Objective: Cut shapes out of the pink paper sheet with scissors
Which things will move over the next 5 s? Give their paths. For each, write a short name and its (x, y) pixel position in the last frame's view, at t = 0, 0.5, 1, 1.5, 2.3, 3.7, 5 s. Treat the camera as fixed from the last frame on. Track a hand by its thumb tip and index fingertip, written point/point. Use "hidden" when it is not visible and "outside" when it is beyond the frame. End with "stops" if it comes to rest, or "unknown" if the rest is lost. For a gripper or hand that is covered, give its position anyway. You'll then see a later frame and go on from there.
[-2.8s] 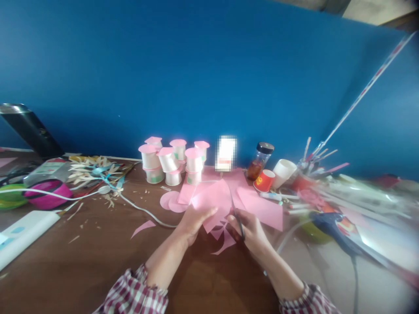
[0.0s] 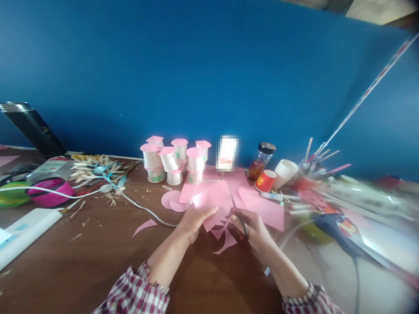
pink paper sheet: (213, 200) (213, 200) (214, 199) (214, 199) (214, 198) (226, 209) (206, 199)
black-handled scissors: (238, 214) (237, 213) (238, 214) (238, 213) (239, 213) (259, 209) (230, 218)
left hand: (218, 206)/(217, 196) (217, 206)/(217, 198) (218, 207)/(217, 199) (217, 207)/(217, 199) (218, 206)/(217, 200) (231, 214)/(230, 213) (216, 204)/(216, 207)
right hand: (230, 216)/(230, 222) (230, 215)/(230, 220) (230, 217)/(232, 225) (229, 216)/(232, 224) (232, 214)/(231, 220) (248, 204)/(251, 200) (220, 220)/(219, 216)

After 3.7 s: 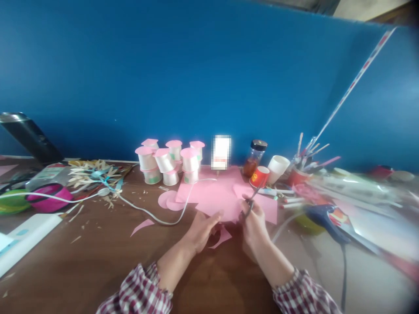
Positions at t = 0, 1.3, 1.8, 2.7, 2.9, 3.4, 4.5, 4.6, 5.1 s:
pink paper sheet: (219, 205) (200, 196) stops
black-handled scissors: (251, 203) (223, 214) stops
left hand: (223, 210)/(223, 209) (209, 201)/(210, 204) (213, 203)/(215, 206) (213, 204)/(216, 207) (213, 203)/(217, 207) (214, 203)/(217, 206) stops
right hand: (240, 199)/(244, 195) (213, 216)/(213, 213) (213, 216)/(214, 217) stops

